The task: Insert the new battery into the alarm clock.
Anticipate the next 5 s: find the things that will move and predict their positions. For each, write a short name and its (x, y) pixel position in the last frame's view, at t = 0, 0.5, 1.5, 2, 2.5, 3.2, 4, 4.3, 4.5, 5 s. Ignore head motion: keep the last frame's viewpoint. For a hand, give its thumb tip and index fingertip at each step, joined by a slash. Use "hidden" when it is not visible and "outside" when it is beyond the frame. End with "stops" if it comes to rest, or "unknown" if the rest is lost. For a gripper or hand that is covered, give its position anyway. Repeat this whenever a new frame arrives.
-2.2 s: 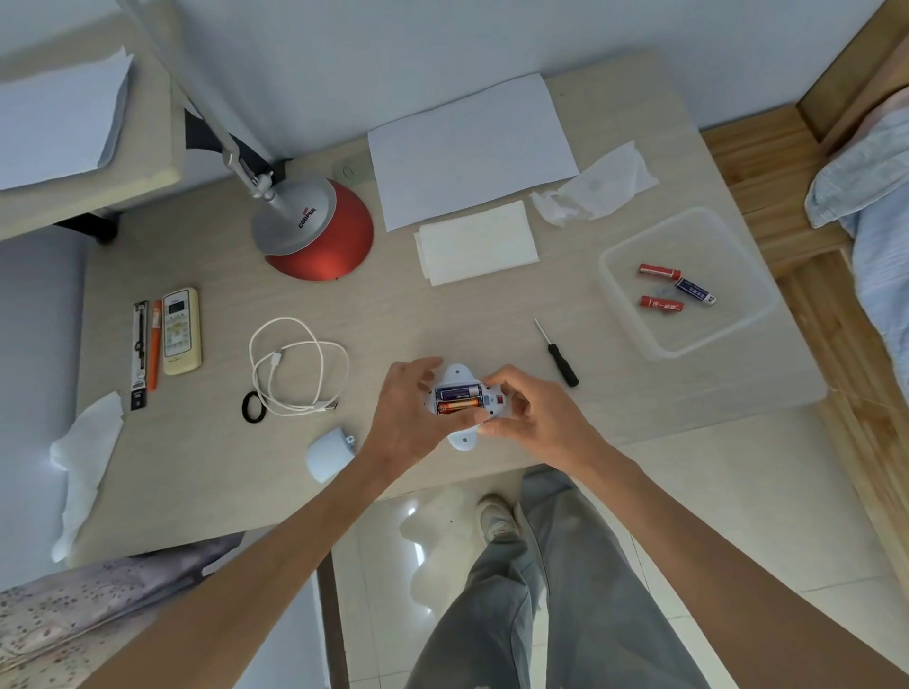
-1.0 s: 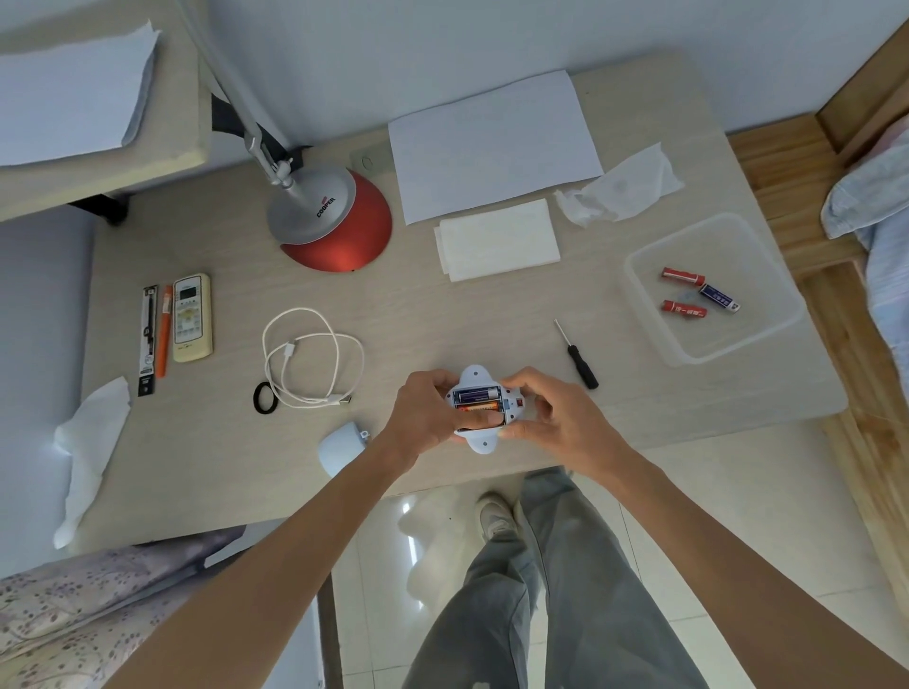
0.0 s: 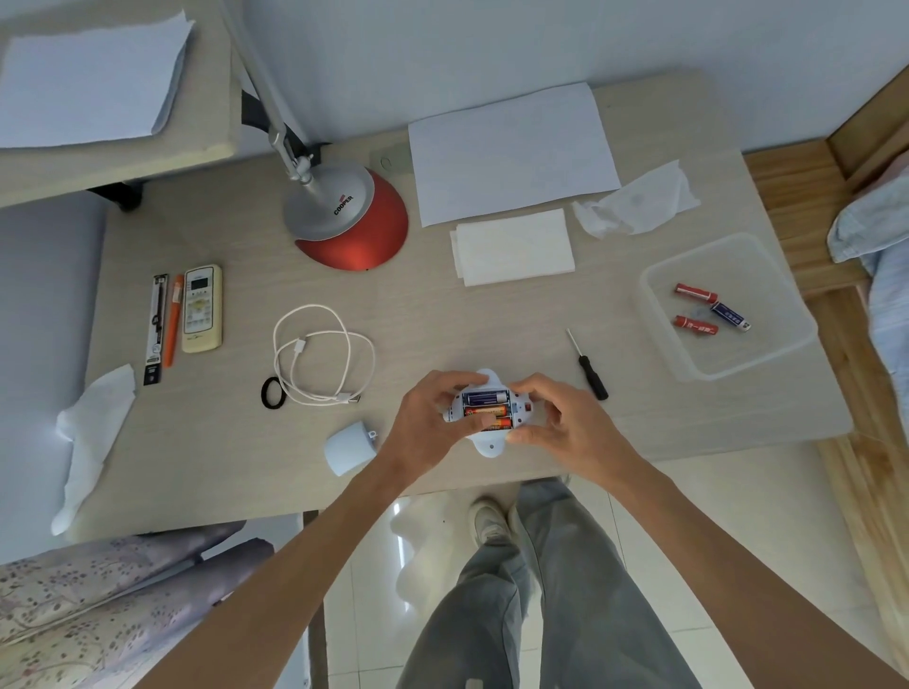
light blue bear-shaped alarm clock: (489, 411) (489, 412) (480, 411) (468, 413) (469, 414) (480, 412) (481, 413) (488, 412) stops
left hand: (488, 415)/(480, 380) (492, 419)/(481, 384) (496, 443)/(486, 379) stops
right hand: (507, 431)/(511, 396) (506, 433)/(511, 397) (487, 424)/(480, 403) (480, 434)/(476, 417) (485, 438)/(480, 415) (501, 418)/(494, 401) (500, 436)/(496, 421) (510, 420)/(508, 373) (507, 422)/(511, 371) (494, 424)/(502, 401)

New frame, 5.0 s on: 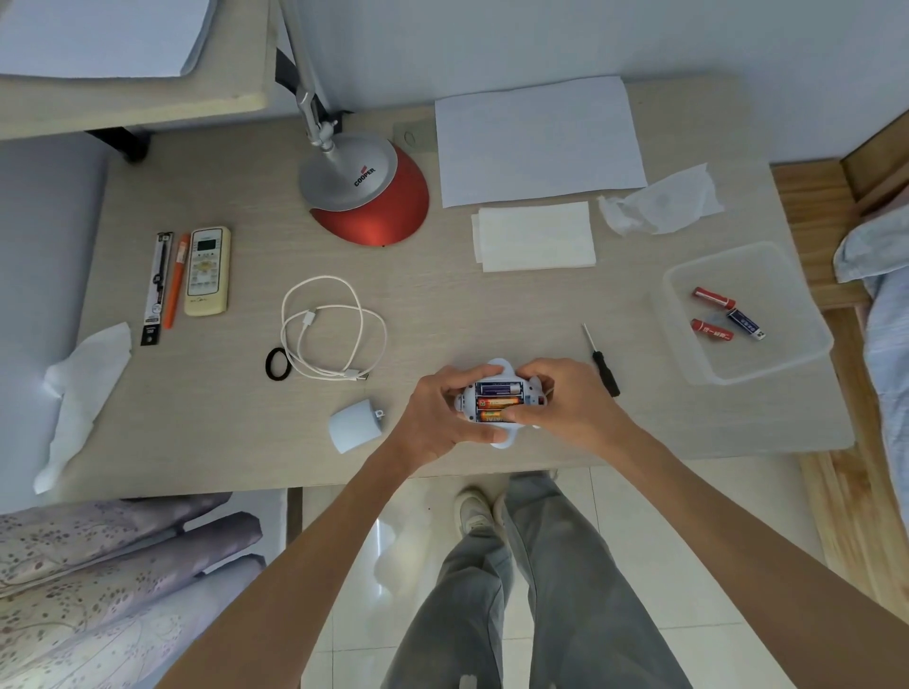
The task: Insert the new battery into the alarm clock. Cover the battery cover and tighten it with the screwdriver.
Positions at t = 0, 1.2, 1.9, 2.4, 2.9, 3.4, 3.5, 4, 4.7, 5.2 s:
light blue battery cover: (354, 426) (354, 426) (354, 426) (372, 427) (502, 396) (497, 398) (498, 395) (499, 397) (493, 401) (488, 401)
left hand: (503, 435)/(497, 371) (485, 436)/(484, 374) (344, 451)/(330, 407) (361, 454)/(359, 417) (504, 426)/(501, 373) (504, 428)/(497, 377) (505, 423)/(499, 374) (508, 427)/(496, 377) (497, 432)/(481, 381) (447, 437)/(454, 393)
right hand: (504, 413)/(513, 390) (513, 428)/(520, 372) (512, 432)/(517, 373) (510, 432)/(517, 373) (505, 435)/(509, 380) (503, 432)/(509, 381) (504, 428)/(510, 381) (502, 430)/(508, 383) (507, 432)/(509, 377) (508, 435)/(511, 374)

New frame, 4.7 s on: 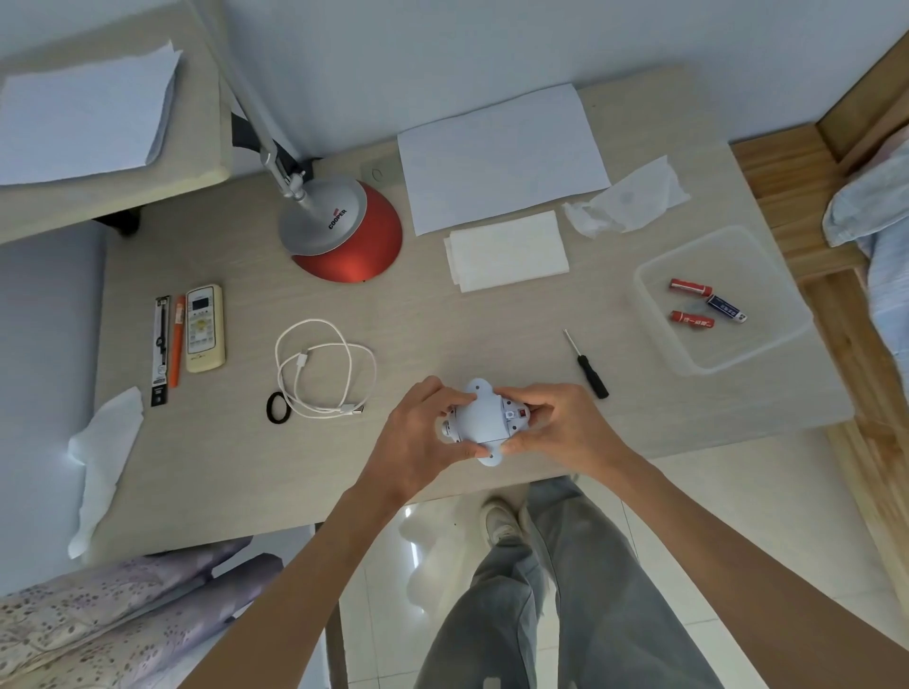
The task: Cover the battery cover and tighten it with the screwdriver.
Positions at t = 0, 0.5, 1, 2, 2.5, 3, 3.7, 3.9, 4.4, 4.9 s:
small black screwdriver: (588, 369) (588, 369) (588, 369) (588, 369) (588, 369) (588, 369) (576, 347) (579, 344) (559, 365) (539, 392)
left hand: (491, 448)/(471, 399) (447, 457)/(449, 414) (485, 463)/(483, 393) (501, 452)/(483, 388) (499, 451)/(483, 389) (499, 453)/(483, 389) (500, 451)/(484, 387) (503, 449)/(485, 386) (508, 443)/(489, 381) (508, 444)/(489, 383)
right hand: (503, 446)/(499, 391) (505, 449)/(500, 388) (503, 449)/(494, 395) (501, 407)/(495, 386) (502, 412)/(500, 390) (546, 380)/(551, 367) (609, 390)/(595, 359) (604, 380)/(597, 368) (578, 356)/(564, 364) (553, 372)/(556, 390)

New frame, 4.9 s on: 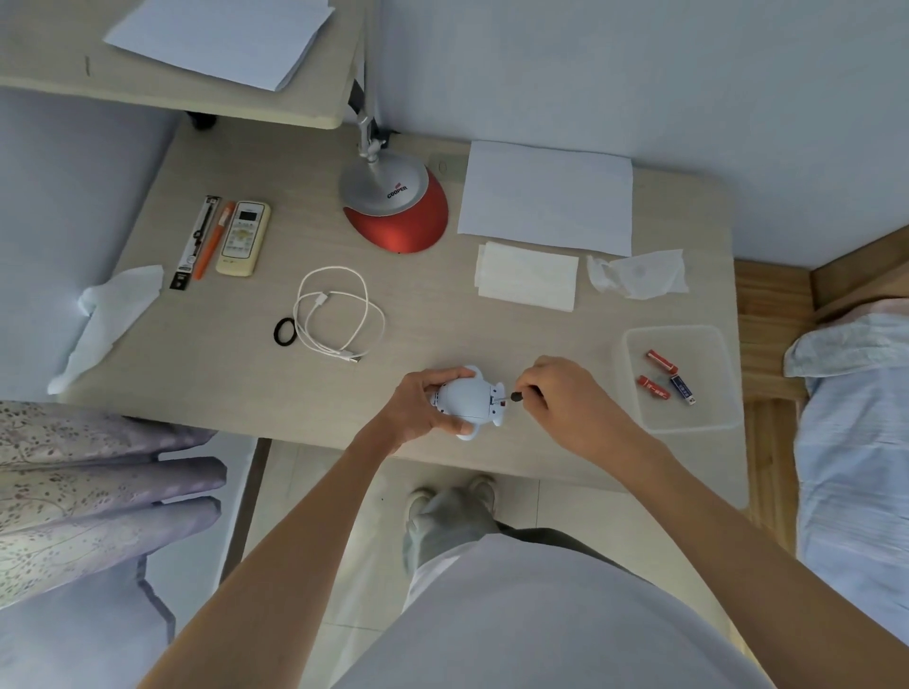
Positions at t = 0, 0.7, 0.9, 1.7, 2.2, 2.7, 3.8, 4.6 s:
right hand: (532, 386)/(528, 402) (525, 381)/(528, 397) (522, 396)/(511, 394) (520, 395)/(514, 391) (509, 384)/(530, 390) (511, 387)/(540, 395) (527, 399)/(520, 394) (522, 387)/(522, 390)

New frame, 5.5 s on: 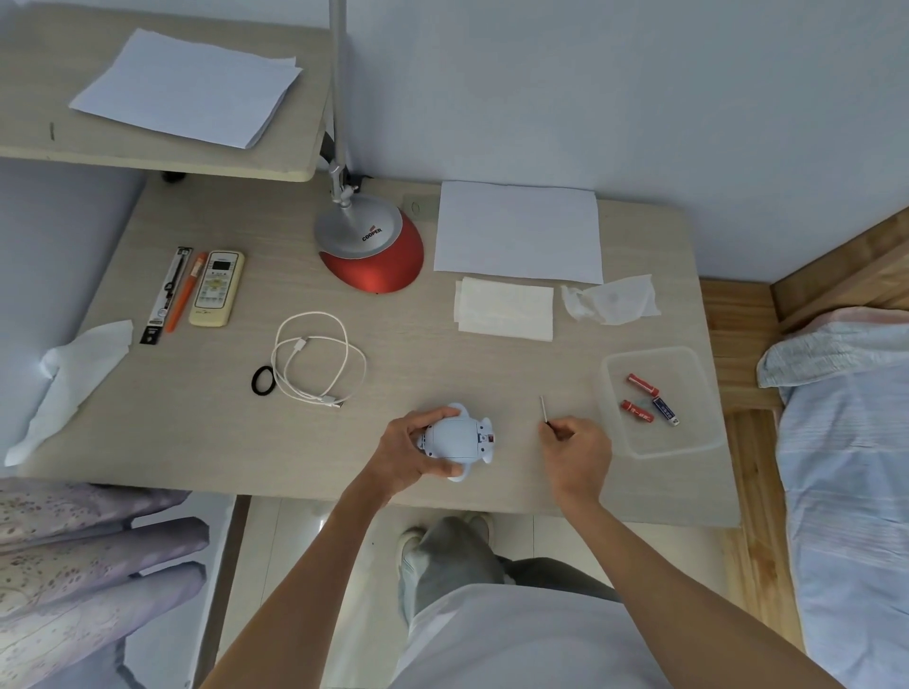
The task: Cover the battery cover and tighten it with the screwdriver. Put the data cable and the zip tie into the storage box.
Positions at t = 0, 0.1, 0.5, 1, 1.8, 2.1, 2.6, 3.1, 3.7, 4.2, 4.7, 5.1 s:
coiled white data cable: (318, 359) (318, 359) (318, 359) (318, 359) (318, 359) (318, 359) (327, 373) (326, 376) (357, 321) (552, 344) (758, 418) (718, 396)
black loop tie: (264, 381) (264, 381) (264, 381) (264, 381) (264, 381) (264, 381) (265, 387) (240, 379) (230, 334) (416, 329) (629, 375) (638, 370)
left hand: (463, 474)/(458, 417) (464, 473)/(457, 417) (462, 466)/(443, 413) (323, 413)/(295, 372) (247, 385)/(256, 352) (257, 391)/(260, 375) (263, 397)/(261, 388) (233, 386)/(235, 378) (237, 323)/(225, 328) (406, 320)/(407, 316) (613, 363)/(606, 359) (625, 364)/(623, 362)
right hand: (544, 427)/(542, 435) (544, 428)/(542, 435) (556, 425)/(568, 423) (527, 409)/(541, 363) (309, 403)/(324, 347) (307, 416)/(327, 370) (343, 440)/(342, 409) (350, 427)/(340, 409) (353, 391)/(353, 373) (520, 425)/(532, 420) (717, 488)/(741, 484) (696, 450)/(713, 445)

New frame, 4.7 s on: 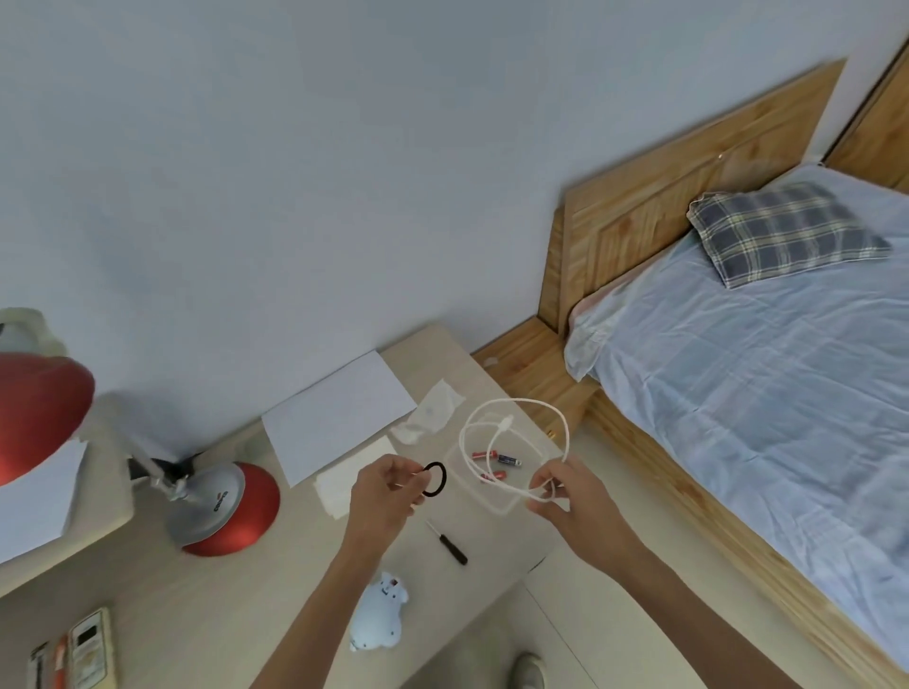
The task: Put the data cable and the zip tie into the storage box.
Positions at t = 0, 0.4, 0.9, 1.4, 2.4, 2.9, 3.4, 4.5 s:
coiled white data cable: (514, 448) (509, 440) (500, 449) stops
black loop tie: (433, 479) (458, 458) stops
left hand: (425, 476)/(420, 477) (452, 458)/(449, 458) (458, 463)/(460, 458) (464, 467)/(462, 464) (413, 518)/(386, 494) (415, 518)/(384, 490) (459, 540)/(429, 520) (458, 556)/(450, 547)
right hand: (531, 505)/(534, 493) (526, 480)/(531, 469) (516, 486)/(521, 475) (509, 488)/(514, 478) (540, 501)/(527, 464) (506, 477)/(490, 439) (546, 473)/(524, 442) (539, 461)/(508, 451)

